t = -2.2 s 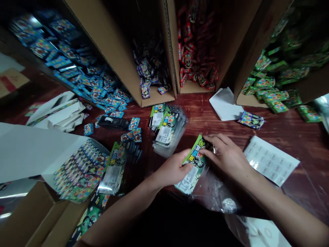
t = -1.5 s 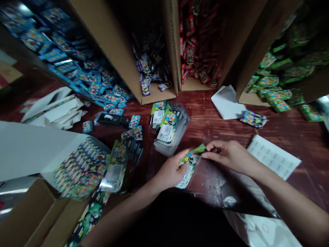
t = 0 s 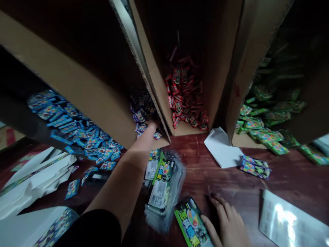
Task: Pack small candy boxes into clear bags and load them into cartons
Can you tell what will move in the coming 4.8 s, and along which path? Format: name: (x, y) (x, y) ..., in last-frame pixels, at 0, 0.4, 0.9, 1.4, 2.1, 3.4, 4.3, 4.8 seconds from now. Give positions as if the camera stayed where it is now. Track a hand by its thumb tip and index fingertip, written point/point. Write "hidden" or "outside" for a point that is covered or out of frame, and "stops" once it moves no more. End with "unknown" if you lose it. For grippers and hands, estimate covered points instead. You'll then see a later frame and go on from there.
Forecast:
small purple candy box: (254, 169) (254, 169) (246, 164) (252, 190) (264, 243) (249, 233) stops
small purple candy box: hidden (172, 142) (202, 175) (205, 173) stops
small purple candy box: hidden (177, 151) (209, 183) (216, 180) stops
small purple candy box: hidden (181, 143) (227, 175) stops
small blue candy box: (127, 204) (127, 204) (127, 204) (126, 204) (188, 195) (235, 230) (232, 230) (232, 230)
small green candy box: (276, 148) (276, 148) (276, 148) (276, 148) (276, 148) (274, 142) (299, 238) outside
right hand: (204, 217)/(207, 198) (210, 213)/(211, 198) (243, 168)/(255, 158) unknown

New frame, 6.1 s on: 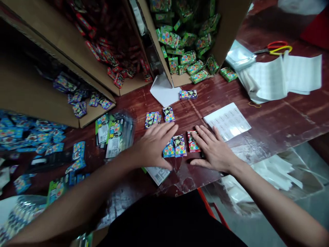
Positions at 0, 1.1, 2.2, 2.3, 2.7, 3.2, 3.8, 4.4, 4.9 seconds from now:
clear candy pack with green printed card: (156, 172) (146, 173) (143, 171) (144, 171) (145, 174) (151, 172) (152, 171) (155, 166) (159, 166)
small purple candy box: (179, 145) hidden (177, 162) (177, 161) (176, 165) (174, 164) (172, 164) (173, 160) hidden
small blue candy box: (169, 149) (168, 147) (168, 160) (168, 159) (168, 166) hidden hidden hidden hidden
small green candy box: hidden (197, 146) (196, 151) (197, 150) (195, 151) (197, 146) (197, 146) (194, 155) (186, 156)
small red candy box: (193, 141) hidden hidden hidden hidden hidden (179, 162) (184, 159) (176, 159)
left hand: (172, 169)/(177, 129) (157, 184)/(148, 159) (156, 180)/(146, 156) (156, 181)/(146, 157) (157, 184)/(149, 159) (161, 183)/(155, 156) (164, 184)/(158, 157) (165, 180)/(159, 153) (170, 179)/(163, 153)
right hand: (191, 164)/(191, 133) (172, 158)/(164, 143) (171, 170)/(162, 154) (171, 170)/(162, 155) (171, 175)/(159, 160) (181, 172)/(165, 153) (176, 176)/(161, 156) (193, 169)/(177, 152) (187, 174)/(173, 145)

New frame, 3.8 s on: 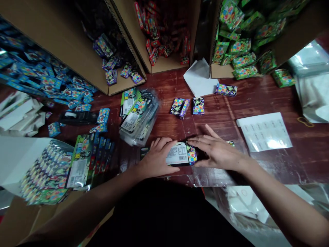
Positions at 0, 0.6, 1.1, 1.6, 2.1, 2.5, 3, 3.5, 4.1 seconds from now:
clear candy pack with green printed card: (171, 154) (175, 151) (179, 152) (181, 150) (180, 147) (179, 144) (178, 142) (178, 150) (181, 148)
small green candy box: (229, 145) (223, 153) (213, 150) (203, 148) (204, 145) (203, 141) (202, 142) (207, 145) (200, 143)
left hand: (178, 170)/(178, 143) (180, 167)/(180, 140) (185, 167)/(184, 140) (187, 166)/(187, 139) (187, 160)/(185, 135) (186, 155)/(181, 132) (190, 150)/(183, 127) (191, 129)/(190, 123) (185, 160)/(185, 134)
right hand: (195, 166)/(185, 142) (213, 166)/(202, 144) (207, 169)/(200, 136) (206, 159)/(201, 145) (207, 160)/(208, 139) (205, 157)/(206, 134) (205, 155)/(204, 131) (210, 159)/(211, 134) (204, 164)/(200, 133)

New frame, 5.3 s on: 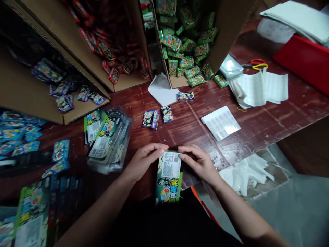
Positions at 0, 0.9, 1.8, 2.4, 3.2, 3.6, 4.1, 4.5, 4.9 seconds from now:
clear candy pack with green printed card: (169, 177) (171, 175) (175, 165) (175, 165) (175, 165) (175, 165) (169, 169) (165, 180) (161, 182)
white sheet of round stickers: (221, 123) (221, 123) (209, 134) (203, 131) (204, 134) (204, 134) (204, 141) stops
left hand: (165, 151)/(168, 149) (170, 150)/(172, 148) (200, 122)/(198, 120) (195, 118)/(191, 124) (194, 121)/(191, 125) (194, 122)/(192, 126) (167, 140)/(170, 141) (164, 151)/(169, 149) (163, 158)/(164, 154)
right hand: (182, 157)/(180, 149) (202, 141)/(197, 131) (222, 126)/(221, 128) (226, 125)/(222, 128) (228, 123)/(221, 126) (221, 123)/(221, 110) (218, 132)/(223, 114) (169, 151)/(170, 128) (169, 155)/(165, 134)

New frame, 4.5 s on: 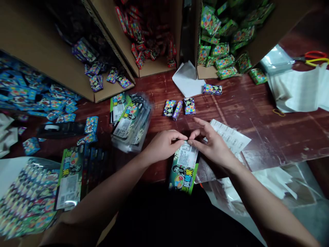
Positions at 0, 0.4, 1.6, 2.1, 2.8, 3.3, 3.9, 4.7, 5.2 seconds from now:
clear candy pack with green printed card: (184, 168) (180, 169) (170, 161) (169, 171) (166, 175) (171, 173) (168, 179) (45, 198) (56, 174)
clear candy pack with green printed card: (126, 121) (126, 121) (126, 121) (126, 121) (126, 121) (126, 121) (126, 121) (132, 131) (151, 169)
left hand: (183, 141)/(188, 140) (183, 147)/(183, 144) (167, 170)/(157, 134) (161, 149)/(164, 145) (167, 150)/(167, 149) (170, 154)/(171, 152) (165, 155)/(169, 151) (91, 172)/(80, 153) (156, 160)/(160, 152)
right hand: (191, 142)/(194, 118) (189, 146)/(191, 124) (184, 149)/(197, 123) (182, 152)/(195, 126) (181, 146)/(193, 122) (189, 148)/(186, 139) (177, 155)/(174, 151) (132, 154)/(127, 144) (159, 179)/(150, 149)

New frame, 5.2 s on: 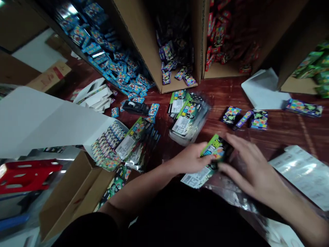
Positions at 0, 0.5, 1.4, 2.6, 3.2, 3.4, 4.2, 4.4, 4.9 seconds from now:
clear candy pack with green printed card: (206, 163) (209, 160) (219, 155) (241, 163) stops
small purple candy box: (231, 115) (231, 115) (231, 115) hidden (276, 177) (285, 180) (261, 173) (252, 165) (252, 165)
small blue candy box: (153, 110) (153, 110) (153, 110) hidden (256, 167) (261, 166) (258, 168) (254, 164) (261, 151)
left hand: (217, 157)/(218, 151) (221, 153)/(226, 151) (215, 144)/(205, 136) (264, 163)/(260, 153) (259, 170)/(273, 151) (263, 176)/(276, 157) (261, 184)/(274, 162) (256, 176)/(266, 156) (267, 91)/(269, 84)
right hand: (220, 175)/(219, 144) (224, 146)/(231, 140) (225, 145)/(227, 141) unknown

